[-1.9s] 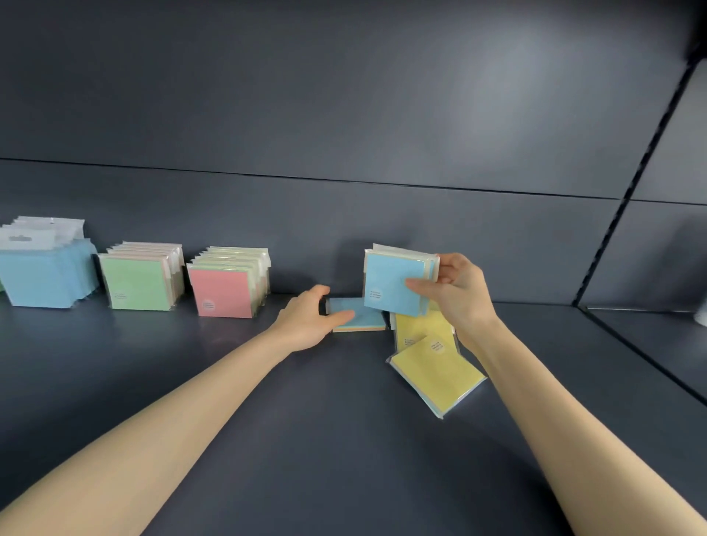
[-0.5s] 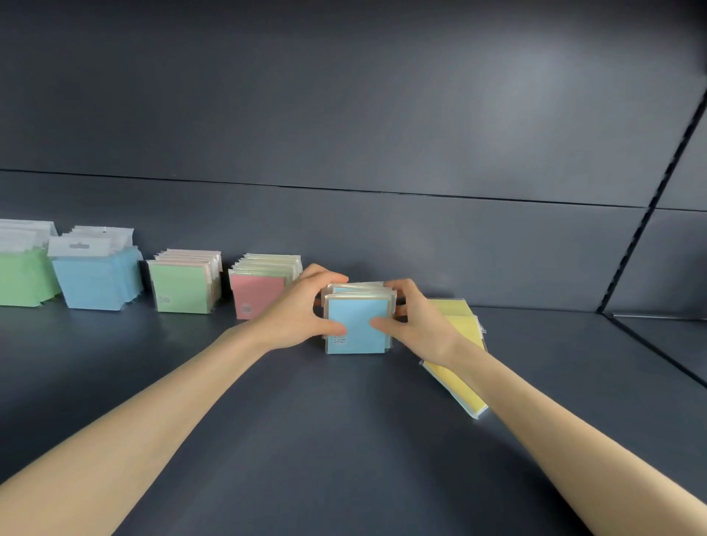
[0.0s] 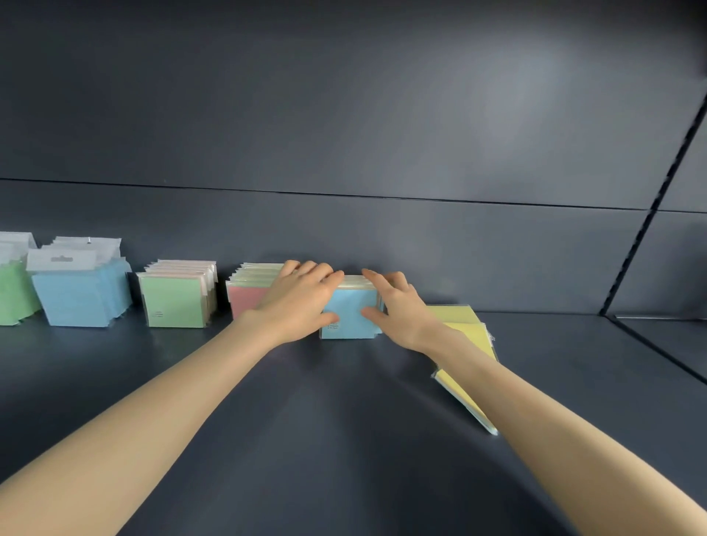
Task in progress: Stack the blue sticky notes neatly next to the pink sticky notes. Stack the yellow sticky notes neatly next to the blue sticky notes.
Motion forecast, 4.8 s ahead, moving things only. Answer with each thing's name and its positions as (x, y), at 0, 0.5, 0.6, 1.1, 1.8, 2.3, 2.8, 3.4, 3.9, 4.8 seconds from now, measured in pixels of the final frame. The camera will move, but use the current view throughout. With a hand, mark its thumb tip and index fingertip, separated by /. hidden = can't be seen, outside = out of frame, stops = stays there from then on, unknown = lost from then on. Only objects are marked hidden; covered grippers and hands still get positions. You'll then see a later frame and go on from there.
stack of yellow sticky notes: (468, 392) (468, 392) (468, 392) (468, 392) (468, 392) (468, 392) (468, 392) (458, 359) (462, 311) (490, 313)
yellow sticky note pack: (472, 337) (472, 337) (472, 337) (472, 337) (472, 337) (472, 337) (472, 337) (472, 337) (472, 337) (464, 352)
left hand: (342, 307)/(344, 266) (336, 304)/(343, 260) (334, 302)/(345, 260) (331, 300)/(340, 267) (330, 293)/(338, 266) (339, 286)/(346, 259) (420, 330)/(411, 301) (468, 366)/(460, 340) (478, 332)/(458, 310) (467, 340)/(421, 331)
right hand: (365, 304)/(364, 267) (371, 310)/(376, 270) (375, 309)/(381, 268) (370, 307)/(371, 262) (370, 308)/(369, 265) (377, 293)/(382, 258) (459, 323)/(460, 294) (496, 364)/(494, 330) (507, 325)/(501, 309) (522, 317)/(513, 302)

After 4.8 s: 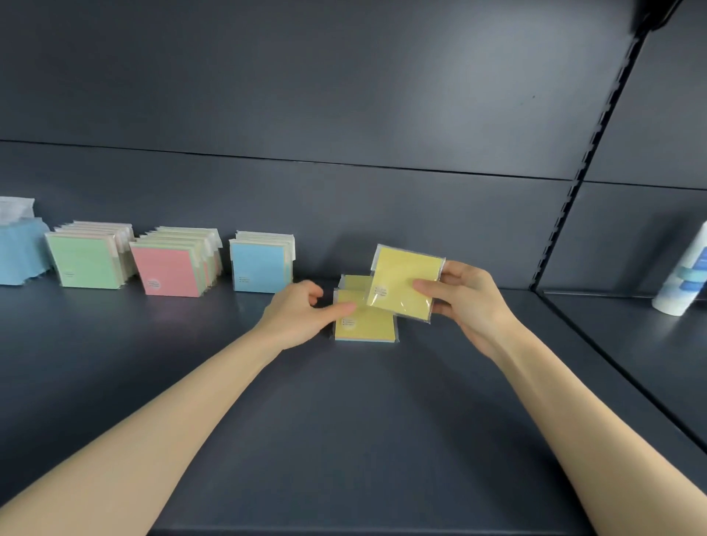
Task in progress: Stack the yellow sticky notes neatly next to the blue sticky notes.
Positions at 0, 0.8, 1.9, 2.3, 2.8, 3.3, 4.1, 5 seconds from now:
stack of yellow sticky notes: (405, 283) (395, 291) (420, 286) (397, 295) (381, 313) (404, 276) (388, 292) (353, 281)
yellow sticky note pack: (356, 283) hidden (357, 272) (389, 283) hidden hidden hidden hidden
yellow sticky note pack: hidden hidden (363, 300) (363, 300) (363, 300) (363, 300) (347, 279) hidden
left hand: (360, 306)/(328, 297) (365, 284)/(377, 288) (343, 277)/(334, 260) (386, 300)/(367, 285) (366, 316)/(368, 286) (356, 269)/(345, 265) (339, 294)/(345, 249) (333, 278)/(350, 238)
right hand: (414, 283)/(411, 269) (405, 283)/(400, 270) (434, 269)/(432, 267) (416, 254)/(402, 268) (391, 316)/(394, 289) (413, 279)/(418, 258) (400, 294)/(404, 275) (355, 280)/(368, 236)

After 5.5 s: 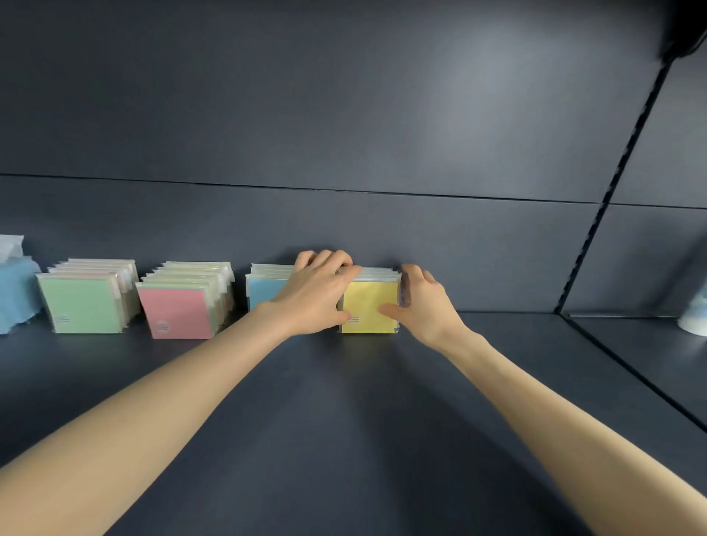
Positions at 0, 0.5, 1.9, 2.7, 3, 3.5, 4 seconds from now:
stack of blue sticky notes: (270, 287) (270, 287) (294, 301) stops
stack of yellow sticky notes: (370, 303) (366, 301) (360, 301) (356, 300) stops
left hand: (358, 310)/(361, 265) (357, 310)/(362, 264) (281, 295)/(301, 259) (288, 291)/(308, 254) (287, 291)/(300, 260) (280, 291)/(299, 262) (282, 294)/(300, 261)
right hand: (380, 307)/(397, 270) (383, 313)/(386, 256) (362, 297)/(358, 259) (352, 300)/(351, 262) stops

